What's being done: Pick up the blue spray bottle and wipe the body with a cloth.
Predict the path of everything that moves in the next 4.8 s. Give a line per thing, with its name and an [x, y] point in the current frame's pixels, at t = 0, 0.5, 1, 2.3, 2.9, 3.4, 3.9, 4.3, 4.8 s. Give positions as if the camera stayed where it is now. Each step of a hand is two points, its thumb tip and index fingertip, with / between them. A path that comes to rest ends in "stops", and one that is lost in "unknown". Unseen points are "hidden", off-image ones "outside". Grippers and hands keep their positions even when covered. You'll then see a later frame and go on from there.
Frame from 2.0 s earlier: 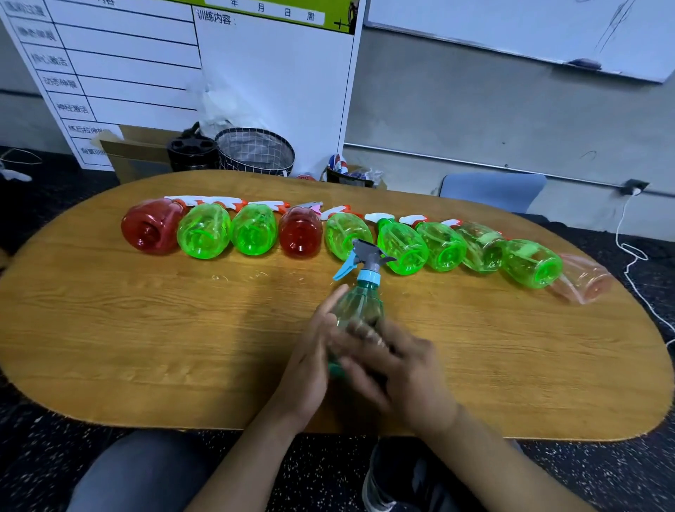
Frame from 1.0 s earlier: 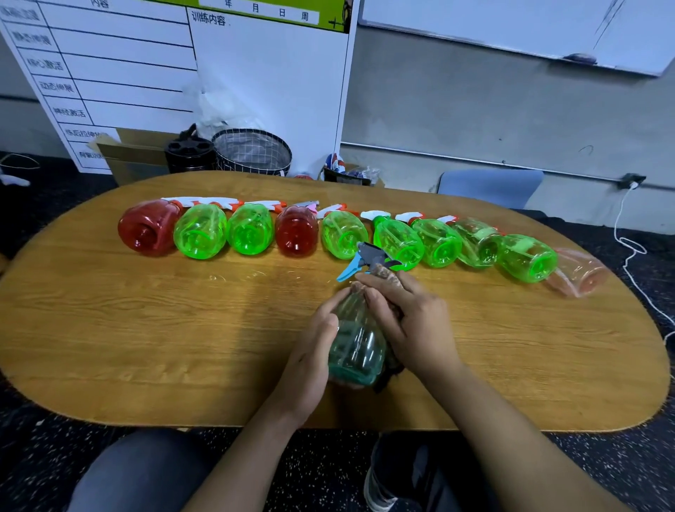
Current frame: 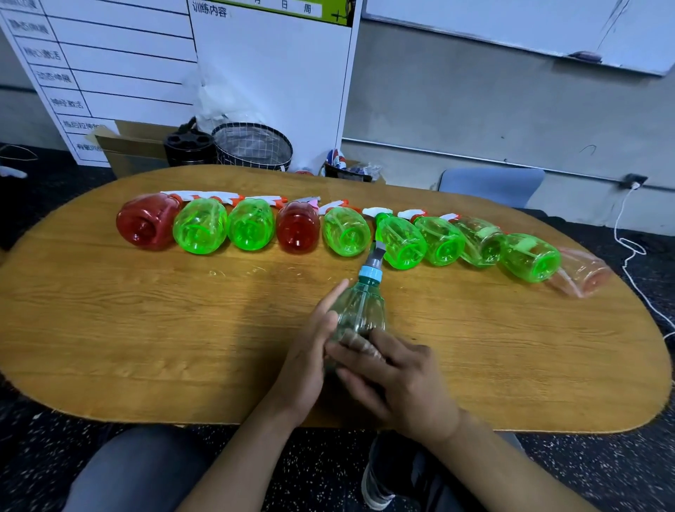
teal spray bottle with blue trigger: [360, 315] [351, 314] [349, 319] [350, 325] [355, 322] [353, 313] [345, 316] [346, 306] [352, 320]
brown checked cloth: [361, 344] [365, 306] [382, 284] [384, 297] [388, 294] [359, 348] [367, 308] [385, 341] [384, 281]
left hand: [338, 312]/[348, 284] [336, 314]/[345, 284] [324, 309]/[341, 282] [335, 311]/[344, 279] [334, 312]/[349, 282] [331, 312]/[343, 281] [328, 311]/[339, 282] [358, 311]/[332, 275] [334, 312]/[341, 279]
right hand: [346, 363]/[336, 339] [348, 323]/[337, 302] [360, 284]/[355, 270] [363, 309]/[353, 288] [367, 279]/[357, 265] [346, 366]/[331, 346] [354, 324]/[341, 302] [365, 358]/[351, 334] [367, 283]/[356, 268]

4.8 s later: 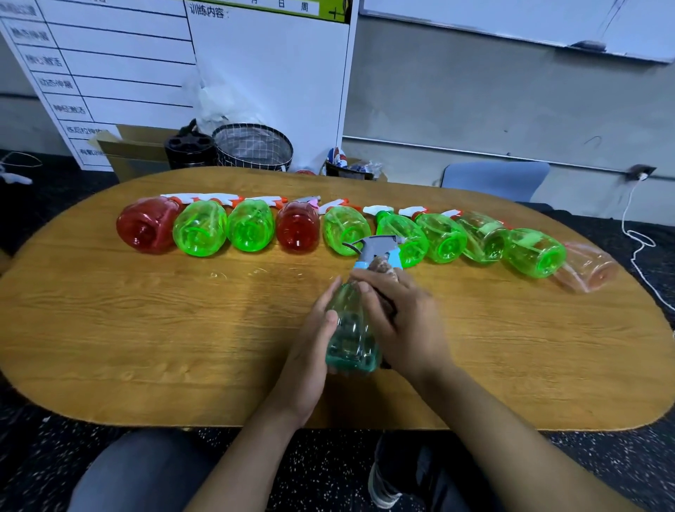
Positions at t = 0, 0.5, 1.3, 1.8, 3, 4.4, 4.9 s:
teal spray bottle with blue trigger: [353, 320] [353, 323] [345, 320] [352, 324] [347, 306] [352, 323] [357, 313]
brown checked cloth: [385, 280] [383, 284] [376, 288] [380, 284] [370, 305] [388, 289] [402, 339]
left hand: [335, 312]/[341, 279] [332, 309]/[344, 278] [330, 308]/[341, 277] [335, 310]/[348, 281] [330, 308]/[338, 275] [336, 313]/[347, 282] [357, 320]/[341, 275]
right hand: [367, 282]/[356, 267] [363, 295]/[351, 276] [356, 299]/[346, 279] [358, 287]/[350, 273] [353, 323]/[341, 297] [367, 298]/[356, 277] [406, 306]/[395, 292]

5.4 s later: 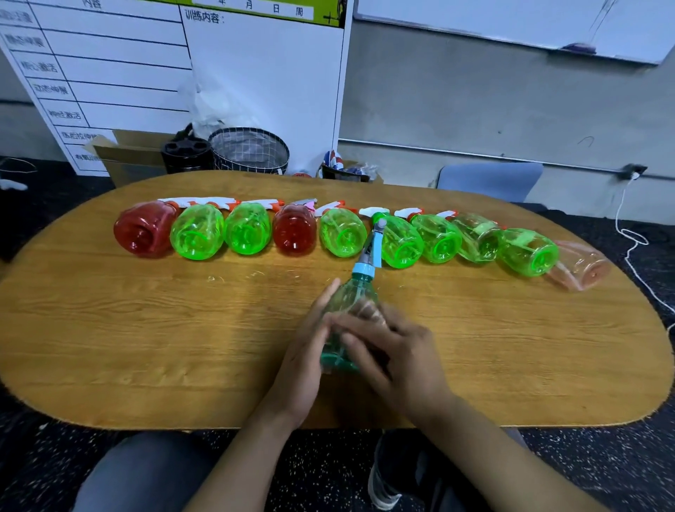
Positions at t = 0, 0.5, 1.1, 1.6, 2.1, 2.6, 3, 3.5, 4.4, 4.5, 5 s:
teal spray bottle with blue trigger: [351, 309] [345, 319] [343, 321] [349, 316] [347, 308] [346, 320] [342, 313] [343, 316] [357, 320] stops
brown checked cloth: [369, 315] [378, 295] [378, 289] [388, 296] [384, 322] [373, 291] [386, 313] [390, 316] [402, 273] [389, 277] [388, 252]
left hand: [330, 311]/[339, 281] [330, 314]/[339, 281] [327, 314]/[334, 283] [330, 307]/[335, 279] [329, 316]/[326, 277] [329, 316]/[334, 282] [352, 318]/[329, 283] [370, 340]/[330, 285] [375, 348]/[347, 289] [376, 347]/[346, 289] [384, 350]/[355, 288]
right hand: [351, 332]/[339, 311] [358, 308]/[347, 285] [358, 303]/[349, 278] [371, 287]/[361, 269] [384, 287]/[376, 279] [355, 304]/[347, 283] [363, 327]/[354, 309] [367, 288]/[366, 272] [376, 251]/[375, 244] [362, 267]/[361, 259] [366, 240]/[367, 233]

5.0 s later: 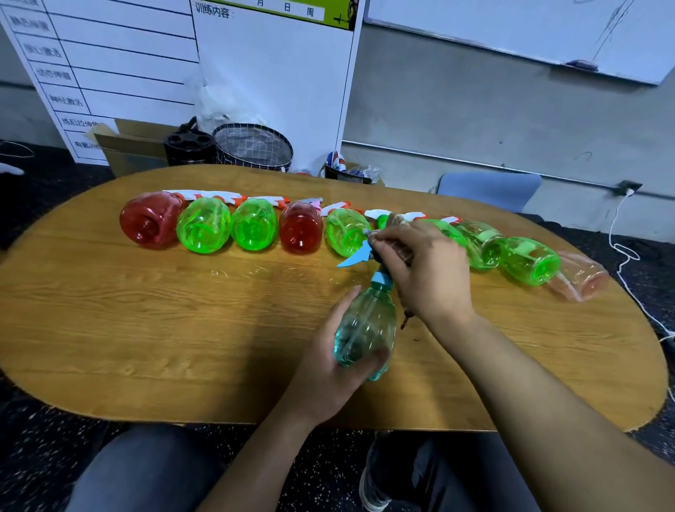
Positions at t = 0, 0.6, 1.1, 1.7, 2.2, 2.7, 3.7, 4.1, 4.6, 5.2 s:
teal spray bottle with blue trigger: [368, 322] [368, 321] [368, 321] [370, 321] [366, 322] [367, 322] [361, 307] [361, 314] [355, 315] [361, 309]
brown checked cloth: [399, 253] [386, 253] [403, 268] [425, 270] [432, 287] [428, 287] [413, 304] [393, 356] stops
left hand: [391, 350]/[363, 288] [393, 352]/[363, 288] [390, 351]/[362, 288] [392, 354]/[368, 288] [386, 355]/[364, 289] [388, 356]/[363, 290] [368, 335]/[342, 281] [367, 330]/[344, 288] [323, 305]/[336, 292] [361, 314]/[342, 285]
right hand: [377, 240]/[378, 234] [364, 248]/[365, 241] [377, 256]/[375, 248] [402, 231]/[399, 226] [399, 256]/[394, 248] [396, 251]/[394, 242] [423, 272]/[414, 263] [398, 320]/[388, 307] stops

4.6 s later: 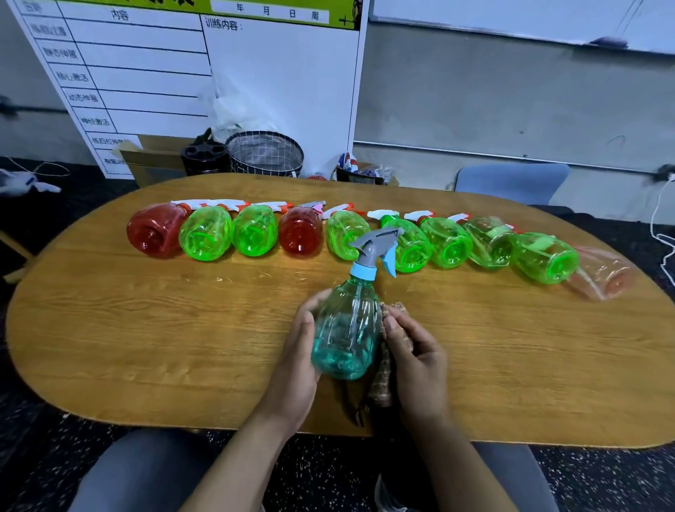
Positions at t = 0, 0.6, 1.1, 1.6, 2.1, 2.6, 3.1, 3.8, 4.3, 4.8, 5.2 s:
brown checked cloth: [382, 364] [384, 359] [408, 342] [370, 269] [401, 261] [395, 274] [388, 291] [398, 279] [407, 273] [411, 281] [433, 282]
left hand: [315, 310]/[331, 297] [346, 320]/[334, 289] [367, 352]/[332, 292] [365, 347]/[330, 286] stops
right hand: [387, 324]/[379, 311] [389, 325]/[381, 311] [416, 306]/[416, 301] [342, 266]/[341, 255] [380, 236]/[380, 229] [368, 252]/[368, 244] [365, 264]/[366, 256] [375, 245]/[376, 239] [397, 236]/[399, 231] [398, 250]/[401, 242] [426, 248]/[428, 243]

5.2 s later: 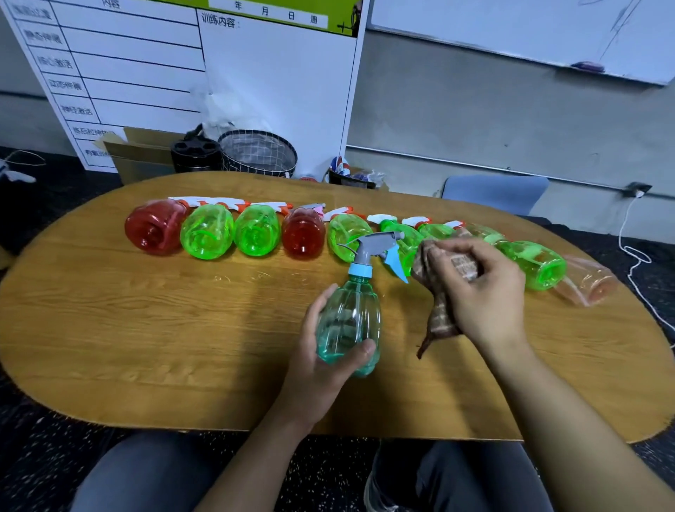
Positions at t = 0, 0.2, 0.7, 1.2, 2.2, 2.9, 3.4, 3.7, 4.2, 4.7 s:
teal spray bottle with blue trigger: [351, 316] [351, 317] [348, 313] [361, 312] [345, 307] [345, 313] [343, 312] [337, 312] [284, 285] [125, 288]
brown checked cloth: [441, 285] [431, 275] [427, 286] [408, 316] [373, 315] [389, 317] [396, 319] [384, 325] [355, 335] [215, 330]
left hand: [373, 348]/[338, 288] [375, 351]/[339, 289] [378, 346]/[333, 288] [395, 378]/[342, 279] [361, 337]/[338, 270] [375, 344]/[331, 273] [373, 343]/[327, 272] [369, 339]/[322, 269] [300, 319]/[297, 274] [172, 329]/[103, 274]
right hand: [434, 253]/[437, 248] [416, 235]/[417, 234] [406, 256]/[408, 252] [388, 269]/[389, 270] [344, 320]/[342, 311] [360, 313]/[357, 306] [369, 313]/[366, 304] [356, 324]/[353, 315] [340, 287]/[337, 283] [199, 292]/[191, 286]

